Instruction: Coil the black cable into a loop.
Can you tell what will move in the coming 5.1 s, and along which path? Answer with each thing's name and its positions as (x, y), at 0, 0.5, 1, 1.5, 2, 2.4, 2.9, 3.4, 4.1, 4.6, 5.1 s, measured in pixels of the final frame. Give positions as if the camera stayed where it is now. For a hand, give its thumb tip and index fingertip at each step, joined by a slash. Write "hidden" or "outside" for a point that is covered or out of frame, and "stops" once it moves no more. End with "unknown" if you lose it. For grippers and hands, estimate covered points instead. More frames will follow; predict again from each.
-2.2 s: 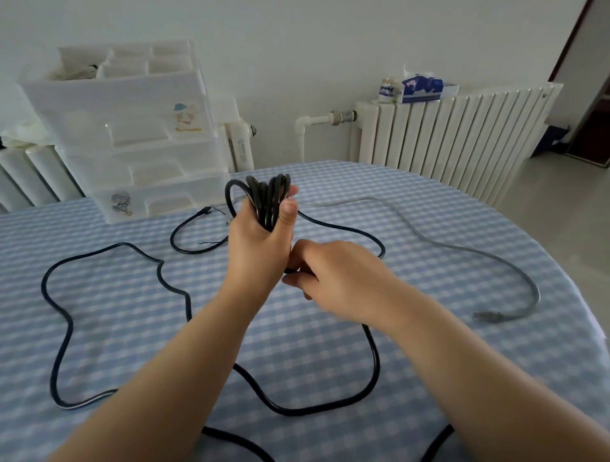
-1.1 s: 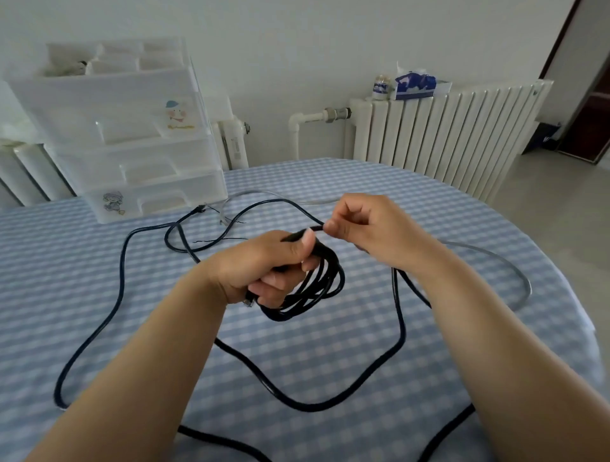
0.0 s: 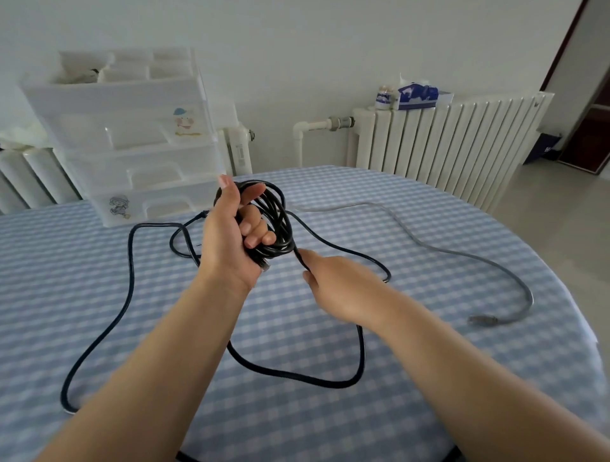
black cable: (273, 219) (269, 209) (277, 214) (284, 212) (278, 208) (291, 246) (319, 273) (309, 236) (232, 208) (257, 202) (283, 223)
left hand: (226, 174)/(268, 190) (297, 202)/(289, 229) (313, 215)/(292, 223) (314, 222)/(288, 232) (323, 225)/(273, 226) (310, 211)/(280, 260) (315, 246)/(331, 251) (270, 189)/(302, 197) (182, 166)/(215, 166) (277, 190)/(279, 188) (308, 207)/(302, 256)
right hand: (306, 272)/(294, 251) (309, 272)/(299, 264) (298, 279)/(290, 253) (287, 293)/(284, 252) (324, 302)/(329, 303) (336, 207)/(335, 233) (340, 195)/(331, 224) (322, 217)/(307, 222) (302, 261)/(288, 242) (288, 281)/(279, 278) (285, 260)/(290, 250)

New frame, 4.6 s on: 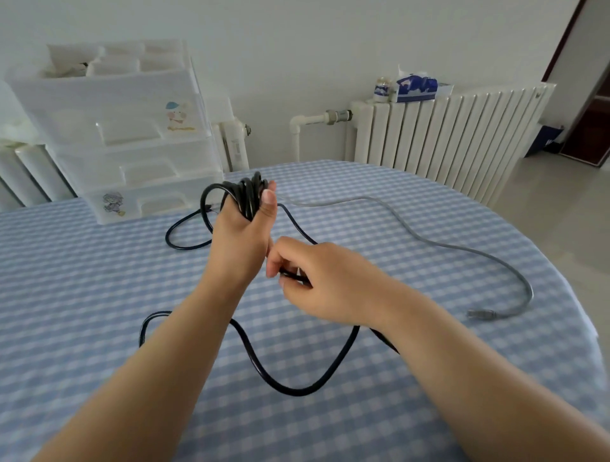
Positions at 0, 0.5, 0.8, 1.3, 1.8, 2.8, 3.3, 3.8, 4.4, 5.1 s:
black cable: (248, 196) (275, 218) (316, 281) (316, 276) (309, 241) (270, 210) (248, 203) (247, 199) (261, 211) (292, 248)
left hand: (268, 184)/(272, 182) (301, 201)/(296, 251) (296, 200)/(299, 266) (320, 264)/(296, 268) (282, 192)/(306, 212) (223, 171)/(250, 168) (200, 168)/(232, 168) (268, 183)/(279, 181) (292, 211)/(280, 235) (317, 267)/(278, 283)
right hand: (281, 278)/(271, 274) (277, 256)/(282, 246) (292, 256)/(328, 234) (323, 213)/(326, 214) (329, 206)/(331, 226) (316, 220)/(309, 247) (301, 255)/(284, 225) (290, 284)/(268, 266) (280, 266)/(278, 282) (325, 229)/(307, 218)

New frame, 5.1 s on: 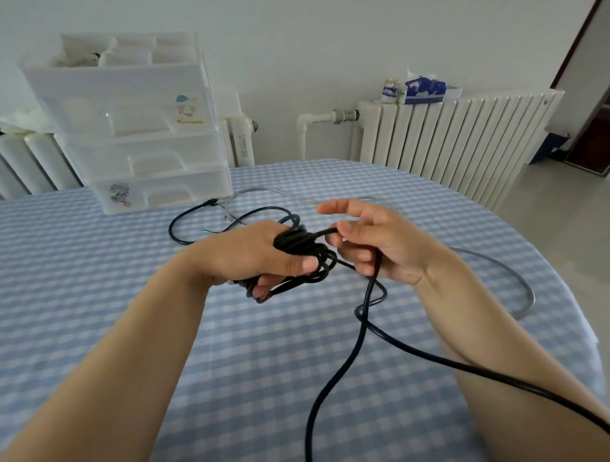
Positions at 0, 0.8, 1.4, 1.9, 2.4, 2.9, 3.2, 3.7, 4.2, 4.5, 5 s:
black cable: (299, 244) (262, 211) (245, 185) (293, 217) (299, 229) (264, 204) (273, 221) (306, 237) (247, 213) (247, 218) (252, 182)
left hand: (323, 263)/(284, 277) (212, 166)/(223, 189) (275, 163)/(276, 211) (316, 218)/(294, 253) (339, 265)/(296, 254) (276, 221)/(258, 212) (295, 230)/(269, 244) (288, 170)/(278, 208) (200, 162)/(213, 188) (184, 156)/(217, 189) (294, 169)/(282, 206)
right hand: (333, 226)/(315, 215) (298, 268)/(289, 254) (270, 295)/(262, 265) (297, 269)/(300, 264) (313, 244)/(307, 247) (335, 255)/(298, 240) (325, 211)/(328, 218) (337, 212)/(327, 207) (290, 264)/(280, 238) (281, 283)/(270, 245) (286, 277)/(273, 249)

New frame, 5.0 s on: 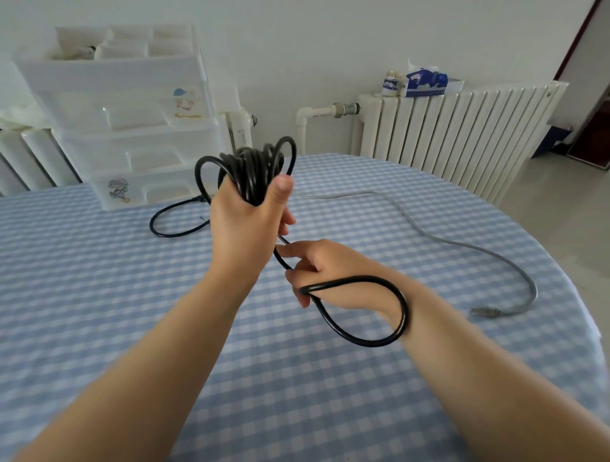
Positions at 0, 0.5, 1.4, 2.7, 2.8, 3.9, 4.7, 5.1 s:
black cable: (252, 176) (272, 201) (310, 278) (306, 236) (302, 235) (322, 209) (319, 234) (316, 257)
left hand: (293, 161)/(281, 200) (300, 174)/(286, 232) (278, 176)/(335, 243) (290, 211)/(273, 218) (287, 211)/(273, 220) (304, 219)/(284, 224) (303, 218)/(278, 226) (311, 244)/(289, 247)
right hand: (287, 272)/(274, 244) (282, 241)/(289, 258) (291, 221)/(309, 215) (360, 202)/(361, 196) (351, 185)/(345, 198) (313, 226)/(316, 229) (321, 191)/(310, 220) (381, 159)/(363, 191)

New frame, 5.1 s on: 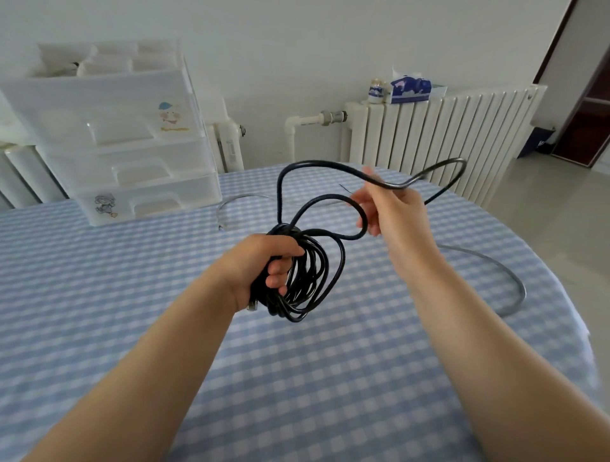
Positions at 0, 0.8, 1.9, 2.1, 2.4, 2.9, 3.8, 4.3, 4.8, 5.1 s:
black cable: (305, 267) (285, 265) (265, 267) (265, 266) (267, 267) (274, 262) (263, 215) (254, 216) (267, 214) (267, 218)
left hand: (300, 253)/(277, 258) (281, 241)/(267, 245) (264, 247)/(227, 251) (257, 247)/(224, 249) (257, 251)/(222, 252) (263, 235)/(226, 244) (229, 180)/(213, 206) (214, 181)/(205, 207) (222, 172)/(238, 203) (214, 176)/(227, 211)
right hand: (365, 167)/(349, 199) (331, 209)/(314, 219) (344, 182)/(353, 231) (331, 199)/(335, 248) (336, 219)/(337, 266) (327, 218)/(354, 256) (337, 233)/(338, 249) (343, 263)/(323, 238) (341, 263)/(318, 256) (319, 277)/(292, 254)

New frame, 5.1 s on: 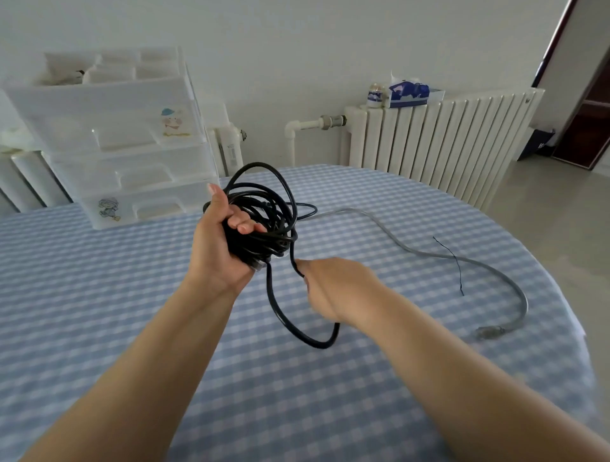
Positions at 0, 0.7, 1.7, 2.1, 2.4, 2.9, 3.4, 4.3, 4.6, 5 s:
black cable: (267, 221) (230, 233) (232, 221) (240, 217) (257, 222) (274, 223) (248, 214) (214, 193) (208, 197) (253, 200)
left hand: (215, 180)/(227, 214) (188, 185)/(221, 201) (193, 177)/(194, 209) (229, 179)/(212, 209) (242, 183)/(221, 211) (243, 179)/(238, 204) (205, 176)/(199, 204) (236, 166)/(258, 212) (235, 176)/(244, 219) (274, 205)/(267, 237)
right hand: (318, 279)/(292, 256) (265, 308)/(246, 295) (326, 204)/(308, 234) (305, 241)/(310, 278) (303, 226)/(305, 208) (308, 219)/(319, 235) (293, 238)/(286, 197) (288, 299)/(268, 271) (256, 287)/(256, 248) (273, 269)/(275, 257)

